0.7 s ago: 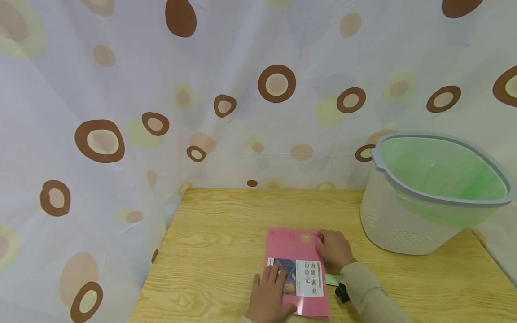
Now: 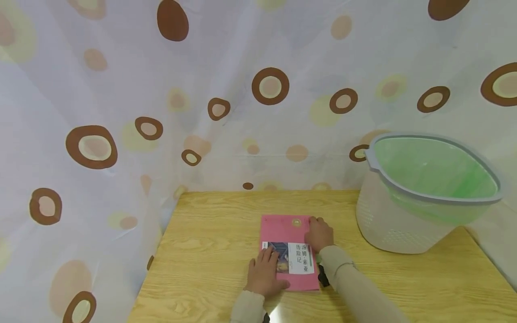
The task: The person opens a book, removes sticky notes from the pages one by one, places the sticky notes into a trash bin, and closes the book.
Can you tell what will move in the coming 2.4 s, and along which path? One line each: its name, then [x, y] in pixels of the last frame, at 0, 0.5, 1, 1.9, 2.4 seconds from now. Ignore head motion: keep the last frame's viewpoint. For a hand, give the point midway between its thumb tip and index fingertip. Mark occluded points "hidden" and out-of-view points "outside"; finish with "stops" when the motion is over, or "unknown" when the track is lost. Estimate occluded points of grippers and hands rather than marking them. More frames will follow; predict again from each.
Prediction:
left hand: [289, 263] [290, 260] [289, 261] [282, 244] [286, 254]
right hand: [314, 223] [317, 218] [316, 219] [301, 217] [283, 216]

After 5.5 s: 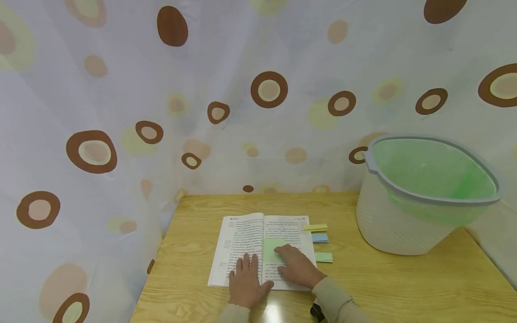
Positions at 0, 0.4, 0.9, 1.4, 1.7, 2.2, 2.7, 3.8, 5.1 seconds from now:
narrow yellow sticky note: [315, 228] [315, 228] [315, 228] [315, 228] [315, 228] [308, 228] [306, 229] hidden [314, 205]
right hand: [282, 254] [299, 235] [314, 226] [324, 224] [322, 220] [312, 224] [312, 224] [313, 222] [310, 202]

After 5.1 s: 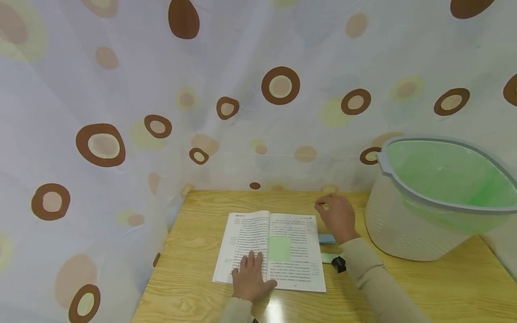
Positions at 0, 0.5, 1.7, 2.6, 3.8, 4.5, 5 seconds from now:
narrow yellow sticky note: [323, 206] [332, 182] [453, 170] hidden hidden hidden hidden
right hand: [319, 203] [337, 183] [463, 167] [447, 170] [318, 214] [287, 238] [283, 241]

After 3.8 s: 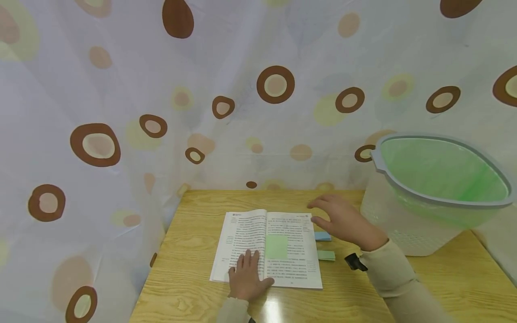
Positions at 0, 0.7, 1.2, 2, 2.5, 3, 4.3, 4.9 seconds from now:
square green sticky note: [277, 247] [277, 247] [277, 247] [277, 247] [273, 245] [274, 246] [297, 221] [372, 187]
right hand: [314, 211] [283, 236] [280, 239] [281, 243] [281, 244] [284, 240] [306, 217] [383, 187]

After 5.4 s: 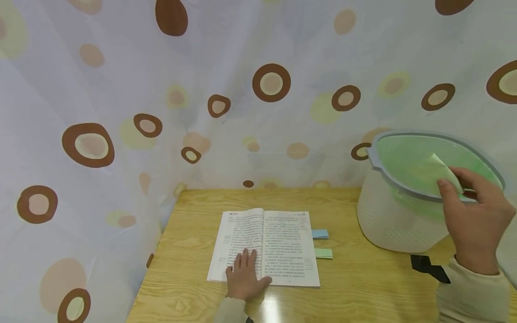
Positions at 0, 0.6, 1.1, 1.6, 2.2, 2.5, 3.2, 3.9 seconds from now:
square green sticky note: [434, 173] [442, 167] [432, 171] [430, 174] hidden hidden hidden hidden
right hand: [444, 169] [454, 164] [448, 168] [449, 170] [449, 170] [451, 169] [449, 169] [370, 198]

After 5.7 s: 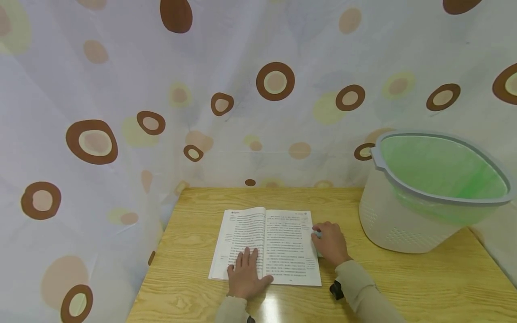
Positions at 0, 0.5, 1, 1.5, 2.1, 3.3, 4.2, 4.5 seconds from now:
left hand: [270, 258] [270, 258] [270, 258] [270, 258] [270, 257] [263, 249] [258, 244] [261, 249]
right hand: [317, 229] [317, 230] [316, 231] [316, 228] [313, 228] [282, 253] [277, 245] [271, 256]

